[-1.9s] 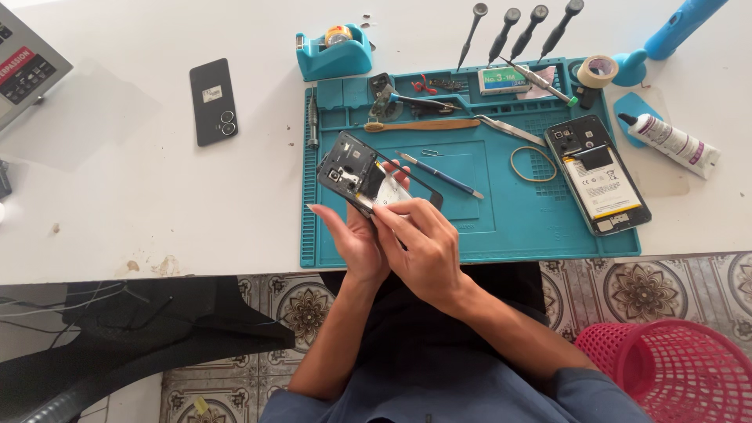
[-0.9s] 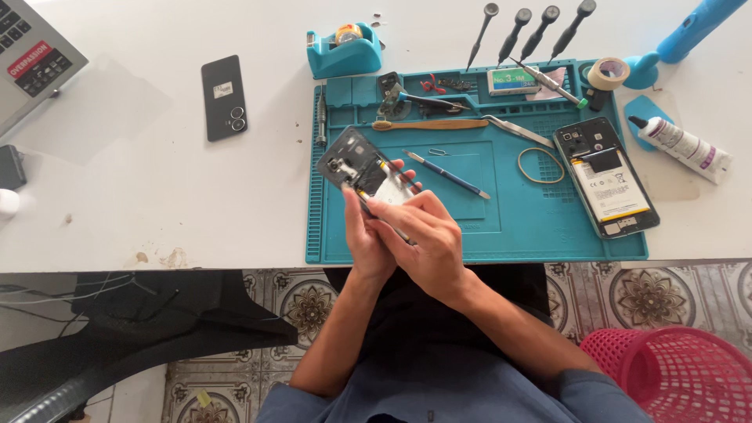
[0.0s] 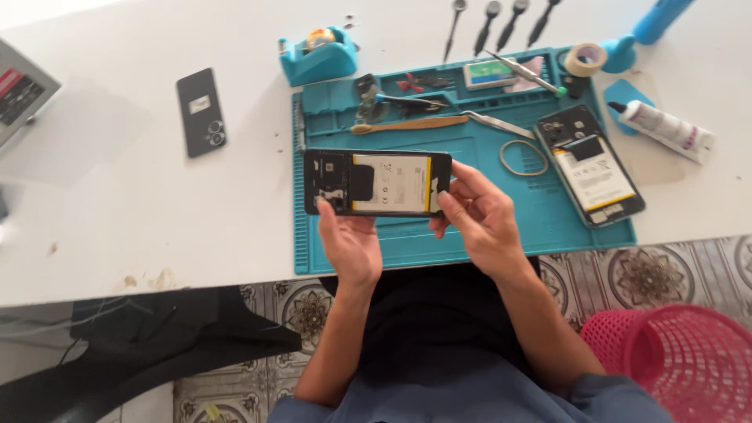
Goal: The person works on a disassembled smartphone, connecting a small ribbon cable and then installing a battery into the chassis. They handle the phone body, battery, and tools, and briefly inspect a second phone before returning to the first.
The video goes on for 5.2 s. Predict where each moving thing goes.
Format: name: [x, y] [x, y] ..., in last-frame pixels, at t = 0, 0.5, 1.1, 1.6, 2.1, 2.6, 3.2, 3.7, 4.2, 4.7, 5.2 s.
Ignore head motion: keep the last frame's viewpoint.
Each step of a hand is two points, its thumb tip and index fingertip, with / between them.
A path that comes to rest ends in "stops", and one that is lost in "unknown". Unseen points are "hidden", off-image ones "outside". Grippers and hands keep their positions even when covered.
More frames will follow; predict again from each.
opened smartphone with white battery and rounded black pad: [377, 183] [436, 184] [449, 181] [454, 184] [424, 212] [413, 218] [425, 174] [444, 176] [443, 197] [462, 213] [474, 188]
left hand: [317, 201]/[346, 176] [375, 191]/[402, 189] [390, 190]/[418, 190] [388, 186]/[416, 198] [357, 188]/[387, 184] [346, 192]/[367, 209] [387, 197]/[386, 169] [406, 200]/[407, 175] [372, 192]/[404, 188] [399, 188]/[424, 202] [398, 191]/[430, 197]
right hand: [442, 198]/[439, 158] [504, 192]/[505, 164] [511, 179]/[502, 160] [520, 178]/[507, 187] [490, 193]/[493, 216] [485, 196]/[481, 228] [499, 183]/[474, 182] [526, 176]/[500, 207] [523, 190]/[501, 227] [530, 174]/[505, 188] [555, 156]/[536, 177]

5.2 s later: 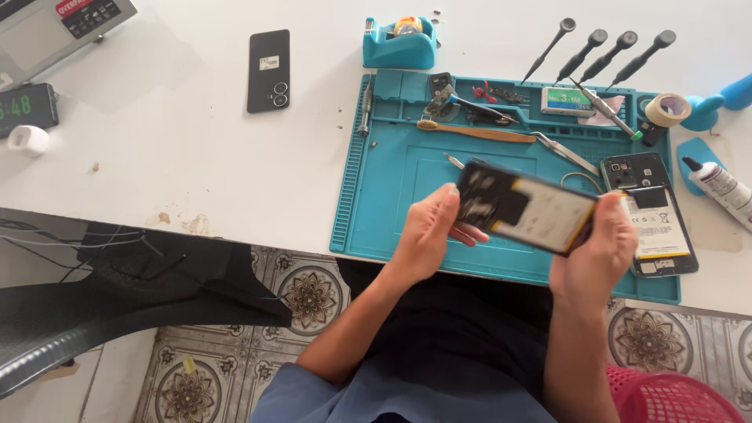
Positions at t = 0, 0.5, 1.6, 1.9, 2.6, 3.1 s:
opened smartphone with white battery and rounded black pad: [526, 209] [520, 199] [494, 188] [494, 196] [482, 228] [475, 237]
left hand: [450, 194]/[478, 208] [448, 196]/[477, 213] [448, 200]/[471, 206] [418, 183]/[464, 216] [416, 183]/[443, 196] [455, 203]/[455, 211]
right hand: [619, 197]/[592, 213] [613, 194]/[575, 213] [517, 216]/[526, 186] [520, 222]/[522, 189] [565, 202]/[530, 220] [545, 197]/[523, 222]

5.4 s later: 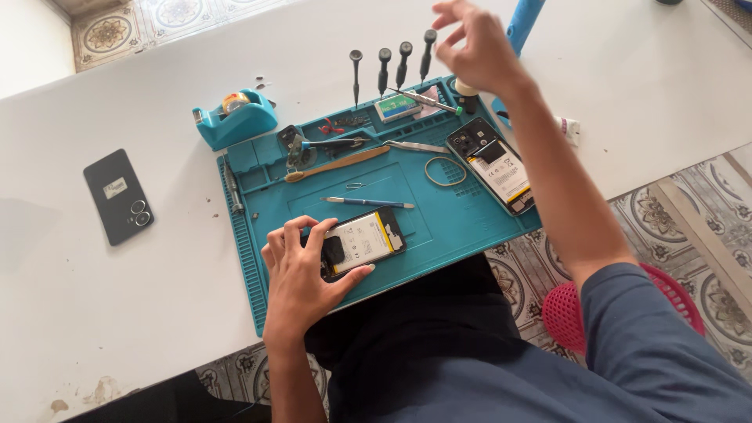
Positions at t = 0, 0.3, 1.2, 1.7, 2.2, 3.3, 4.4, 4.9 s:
opened smartphone with white battery and rounded black pad: [355, 242] [355, 242] [355, 242] [355, 242] [355, 242] [355, 242] [355, 242] [364, 254]
left hand: [373, 274]/[330, 226] [370, 274]/[327, 226] [370, 278]/[325, 229] [372, 278]/[328, 229] [376, 283]/[331, 232] [380, 275]/[337, 226] [358, 239]/[346, 247] [353, 294]/[326, 234]
right hand: [418, 35]/outside [400, 55]/[405, 37] [398, 73]/[412, 54] [405, 65]/[412, 27] [429, 38]/[427, 39] [434, 110]/[448, 99] [366, 245]/[357, 211] [495, 210]/[536, 186]

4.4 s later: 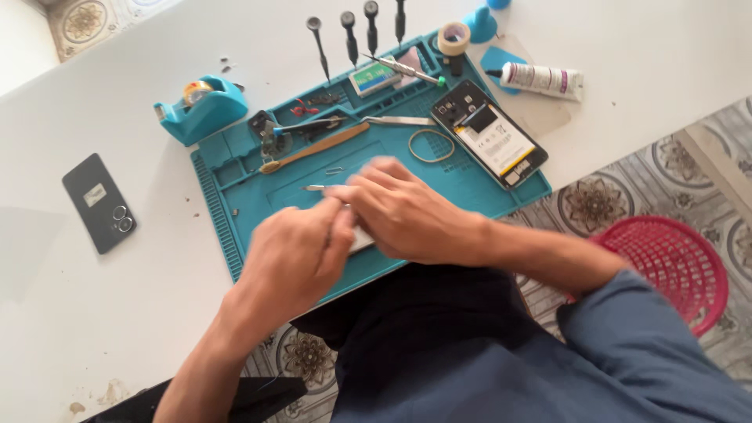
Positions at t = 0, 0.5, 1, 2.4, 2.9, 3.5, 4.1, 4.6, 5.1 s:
opened smartphone with white battery and rectangular black flap: [489, 134] [489, 131] [361, 122] [217, 158] [225, 158] [228, 154] stops
dark-handled precision screwdriver: hidden [520, 130] [404, 68] [343, 162] [334, 162] [339, 157] [326, 162] [330, 157] [333, 158]
left hand: [344, 217]/[336, 225] [352, 269]/[319, 212] [332, 127]/[354, 89] [133, 131]/[232, 116] [151, 133]/[244, 116] [154, 130]/[246, 113] [147, 126]/[241, 111] [146, 125]/[242, 110] [140, 124]/[241, 106]
right hand: [355, 222]/[341, 189] [492, 170]/[535, 141] [406, 172]/[417, 101] [324, 171]/[326, 160] [322, 175]/[338, 161] [316, 168]/[334, 154] [320, 184]/[304, 143] [323, 176]/[303, 133] [331, 171]/[313, 146]

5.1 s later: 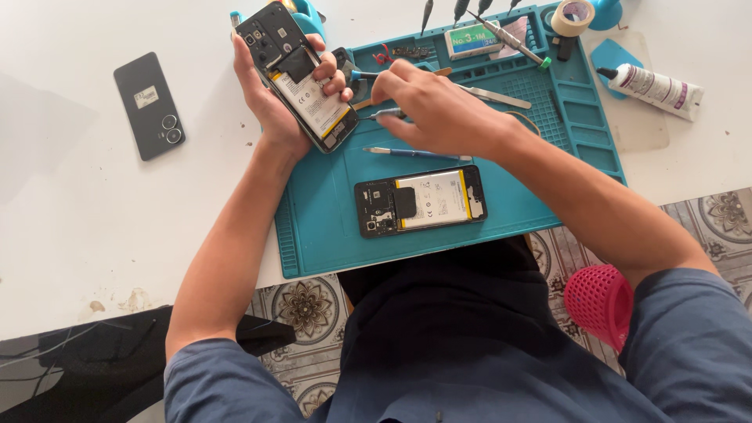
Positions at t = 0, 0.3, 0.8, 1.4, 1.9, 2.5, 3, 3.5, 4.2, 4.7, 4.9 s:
dark-handled precision screwdriver: [391, 114] [391, 112] [375, 113] [367, 124] [393, 125] [388, 127] [381, 126] stops
right hand: [386, 127]/[375, 97] [386, 127]/[384, 105] [359, 128]/[368, 112] [369, 137]/[374, 122] [391, 138]/[378, 120] [374, 139]/[365, 122] [367, 133]/[367, 122] [362, 134]/[350, 115] [370, 140]/[370, 94] [375, 144]/[373, 87] [375, 140]/[369, 87]

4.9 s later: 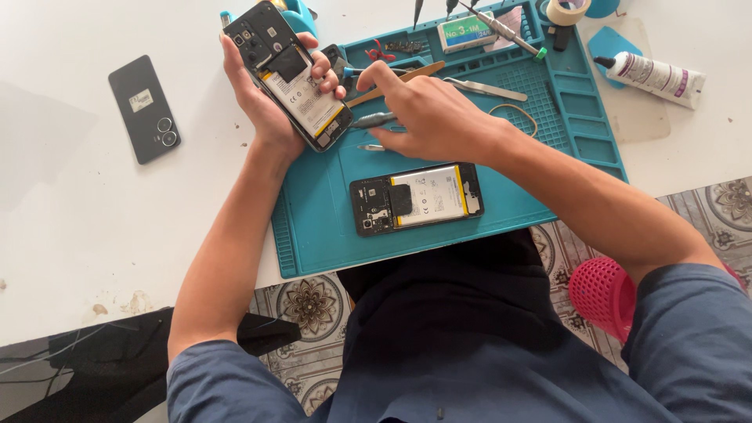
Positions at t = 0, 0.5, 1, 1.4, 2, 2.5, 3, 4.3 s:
dark-handled precision screwdriver: [375, 119] [398, 103] [386, 116] [393, 125] [402, 139] [383, 123] stops
right hand: [372, 136]/[364, 83] [388, 90]/[389, 85] [390, 113]/[385, 106] [392, 140]/[356, 130] [407, 149]/[362, 125] [381, 134]/[371, 119] [377, 129]/[378, 120] [374, 130]/[376, 121]

